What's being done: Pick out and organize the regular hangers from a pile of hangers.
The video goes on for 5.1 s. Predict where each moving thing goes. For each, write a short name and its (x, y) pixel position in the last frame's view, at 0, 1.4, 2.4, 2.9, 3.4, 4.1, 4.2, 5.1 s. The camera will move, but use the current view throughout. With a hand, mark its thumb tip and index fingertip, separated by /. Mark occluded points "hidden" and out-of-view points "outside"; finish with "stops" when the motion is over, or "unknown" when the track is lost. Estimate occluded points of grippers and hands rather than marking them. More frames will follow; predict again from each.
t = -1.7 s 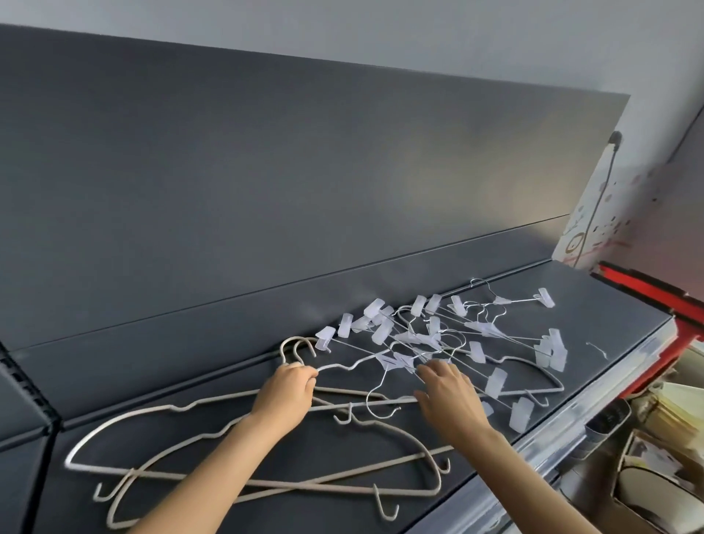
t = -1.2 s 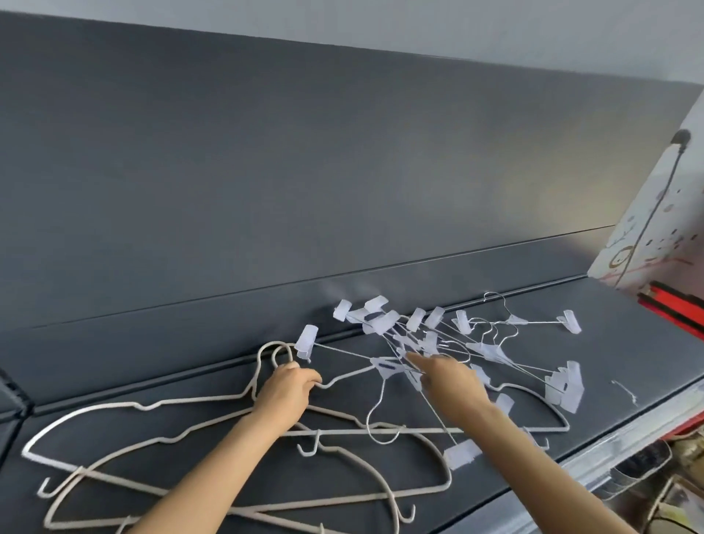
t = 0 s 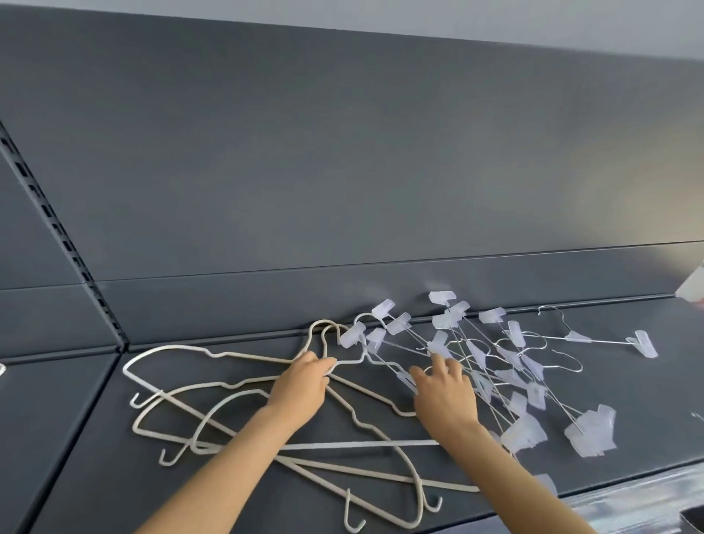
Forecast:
white plastic hanger: (350, 405) (344, 413) (342, 420) (339, 399) (301, 392) (268, 402) (270, 407) (251, 373)
pair of beige plastic hangers: (303, 429) (303, 429) (303, 429) (303, 429) (303, 429) (303, 429) (305, 426) (284, 370)
tangle of wire clip hangers: (489, 369) (512, 367) (509, 362) (507, 361) (528, 370) stops
left hand: (325, 368)/(334, 356) (297, 394)/(286, 346) (450, 386)/(456, 386) (441, 374)/(454, 375) (390, 349)/(404, 352) (365, 385)/(376, 392) (360, 390)/(374, 381) (211, 328)/(210, 335)
right hand: (422, 389)/(414, 365) (448, 404)/(441, 389) (508, 410)/(508, 395) (552, 381)/(554, 376) (524, 397)/(539, 382) (436, 397)/(438, 375) (390, 400)/(399, 386) (340, 333)/(329, 318)

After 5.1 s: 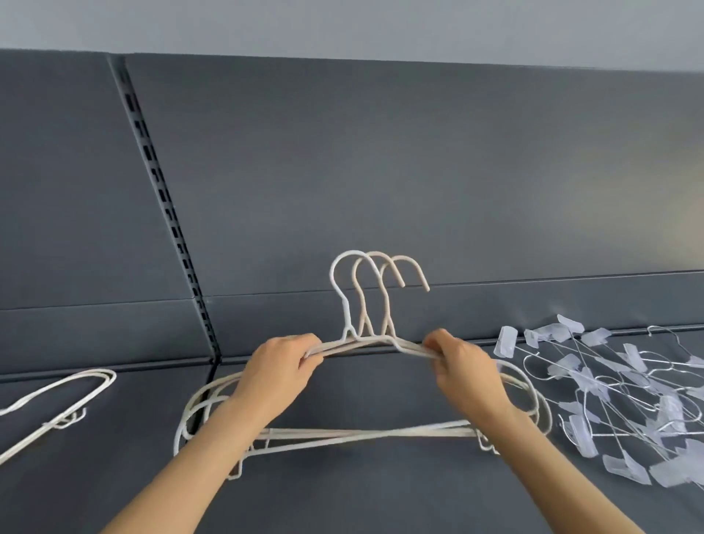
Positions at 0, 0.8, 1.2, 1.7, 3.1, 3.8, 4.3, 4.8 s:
white plastic hanger: (357, 391) (286, 385) (64, 478) outside outside outside outside hidden
pair of beige plastic hangers: (372, 389) (308, 379) (110, 458) outside outside outside stops
left hand: (320, 345)/(317, 351) (235, 342)/(238, 342) outside outside outside outside outside outside
right hand: (442, 354)/(428, 338) (369, 358)/(356, 337) (179, 388)/(164, 381) outside outside outside outside outside

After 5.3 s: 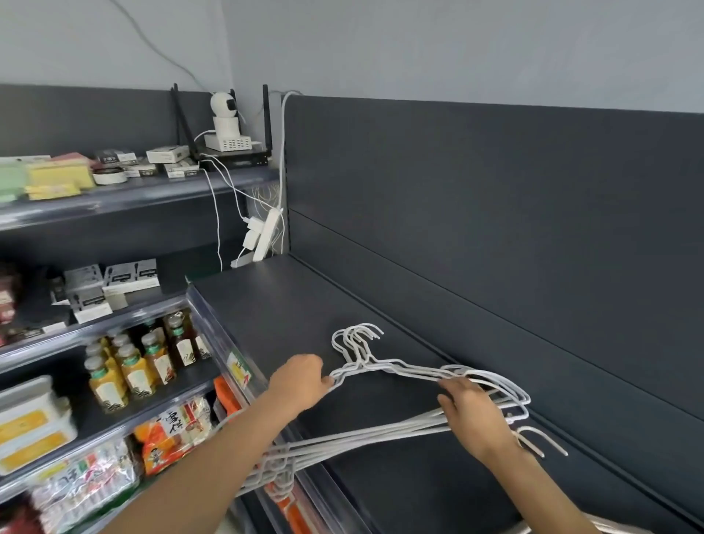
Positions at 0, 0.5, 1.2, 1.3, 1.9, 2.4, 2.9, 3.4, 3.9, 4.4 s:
stack of white plastic hangers: (363, 407) (349, 380) (347, 318) (356, 318) (356, 328) (363, 329) (361, 333) (327, 274) stops
left hand: (333, 376)/(317, 381) (318, 347)/(324, 350) (344, 275)/(349, 273) (347, 279)/(352, 274) (342, 290)/(347, 277) (347, 294)/(354, 285) (324, 293)/(343, 278) (300, 244)/(315, 241) (304, 245)/(318, 240) (307, 248)/(318, 231)
right hand: (440, 392)/(437, 377) (395, 353)/(405, 335) (396, 317)/(408, 310) (403, 319)/(405, 315) (380, 339)/(391, 320) (394, 328)/(399, 319) (401, 363)/(403, 325) (356, 277)/(359, 264) (350, 272)/(357, 256) (345, 267)/(358, 248)

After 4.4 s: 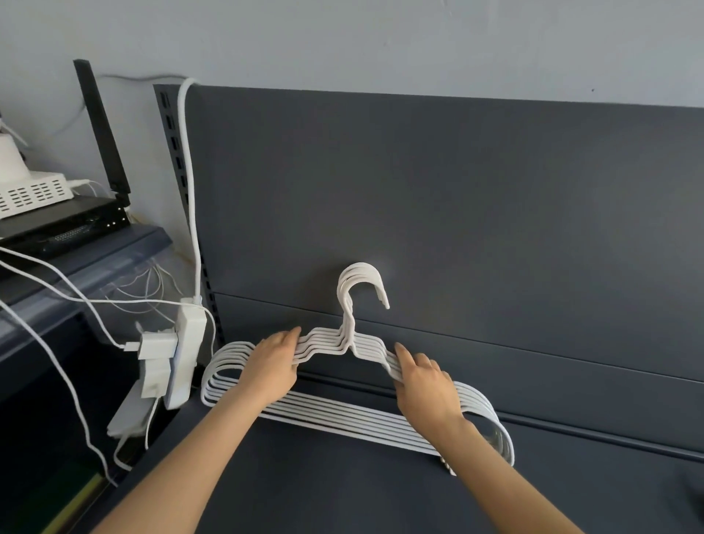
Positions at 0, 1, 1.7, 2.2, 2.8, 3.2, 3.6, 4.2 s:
left hand: (294, 356)/(296, 318) outside outside outside outside outside outside outside/(635, 508)
right hand: (401, 372)/(398, 331) outside outside outside outside outside outside outside

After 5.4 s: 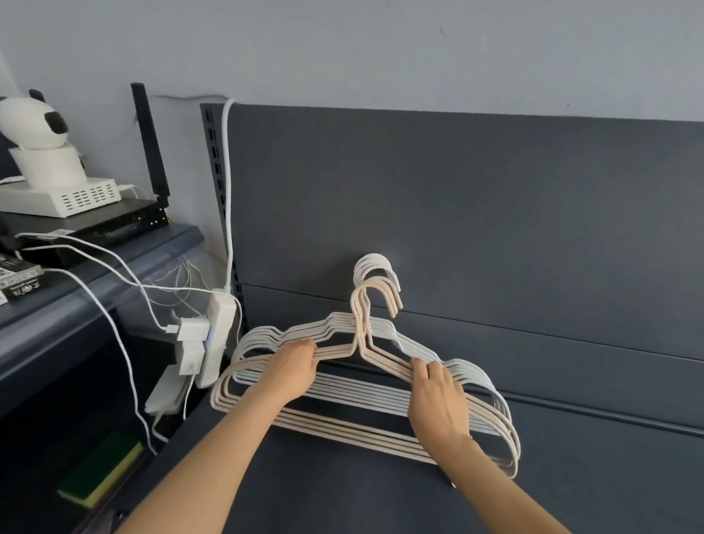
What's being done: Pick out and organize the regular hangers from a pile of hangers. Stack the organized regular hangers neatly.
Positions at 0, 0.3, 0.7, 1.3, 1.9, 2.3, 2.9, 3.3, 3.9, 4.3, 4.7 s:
pair of beige plastic hangers: (361, 396) (359, 402) (358, 402) (343, 385) (343, 385) (343, 385) hidden hidden hidden hidden hidden
beige plastic hangers: (361, 392) (359, 398) (358, 397) (344, 380) (344, 380) hidden hidden hidden hidden hidden hidden
left hand: (317, 353)/(315, 350) (316, 356)/(314, 350) (321, 367)/(313, 335) (439, 449)/(429, 420) outside outside outside outside outside outside outside
right hand: (426, 405)/(416, 375) (429, 410)/(417, 372) (422, 419)/(421, 376) (539, 511)/(542, 463) outside outside outside unknown

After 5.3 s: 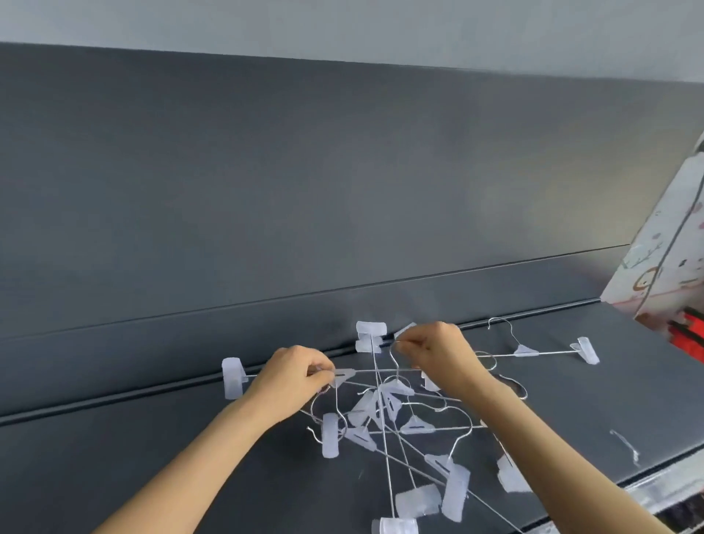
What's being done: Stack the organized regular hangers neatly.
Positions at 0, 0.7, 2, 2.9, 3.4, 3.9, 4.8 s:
tangle of wire clip hangers: (407, 418) (387, 426) (386, 430) (410, 411) (427, 412) (428, 418) (420, 422)
wire hanger with translucent clips: (339, 374) (301, 385) (273, 390) (269, 386) (298, 385) (309, 382) (310, 363)
left hand: (329, 366)/(337, 368) (290, 371)/(284, 396) (259, 396)/(269, 403) (258, 392)/(257, 404) (309, 429)/(300, 424) (340, 459)/(327, 438) (320, 423)/(303, 411)
right hand: (402, 342)/(406, 354) (360, 361)/(359, 371) (348, 397)/(344, 405) (321, 412)/(311, 421) (351, 410)/(338, 417) (351, 412)/(346, 419) (355, 386)/(348, 398)

